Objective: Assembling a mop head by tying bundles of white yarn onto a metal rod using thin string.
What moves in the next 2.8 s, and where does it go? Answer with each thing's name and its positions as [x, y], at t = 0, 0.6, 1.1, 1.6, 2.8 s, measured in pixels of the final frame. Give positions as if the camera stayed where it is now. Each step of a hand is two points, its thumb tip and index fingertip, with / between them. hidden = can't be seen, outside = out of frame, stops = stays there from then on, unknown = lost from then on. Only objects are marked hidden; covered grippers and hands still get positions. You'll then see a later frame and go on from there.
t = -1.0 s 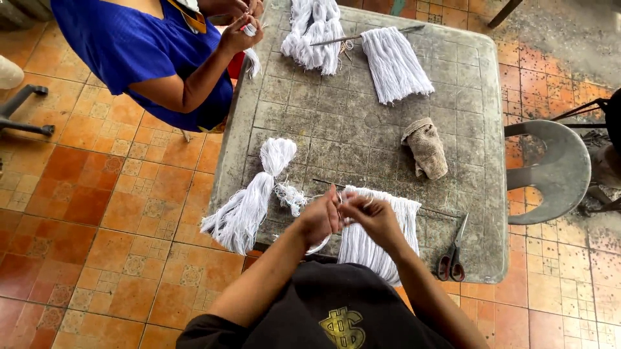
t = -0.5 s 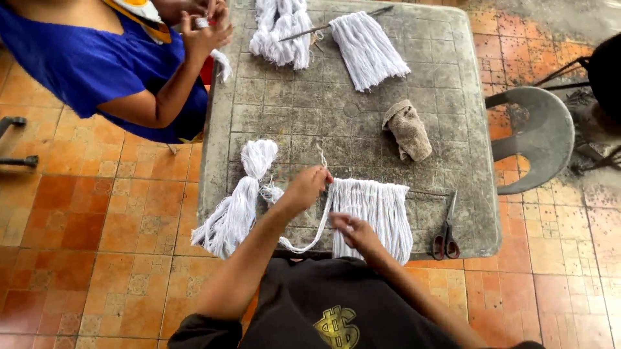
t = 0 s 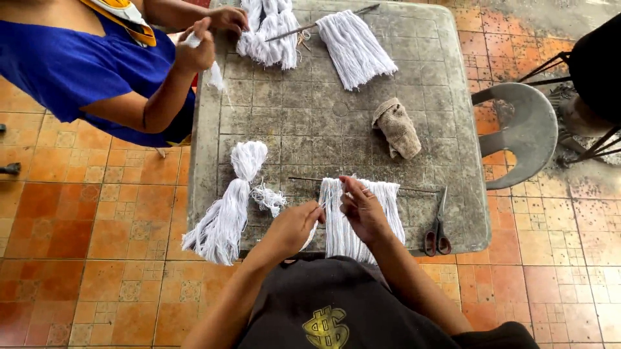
thin white string: [335, 194] [335, 184] [336, 191] [319, 203] [318, 198]
left hand: [319, 209]/[319, 224] [337, 201]/[336, 190] [323, 209]/[324, 209] [300, 201]/[303, 200] [303, 204]/[297, 201]
right hand: [349, 181]/[340, 177] [340, 188]/[331, 187] [361, 178]/[350, 172] [365, 177]/[354, 174] [353, 182]/[352, 188]

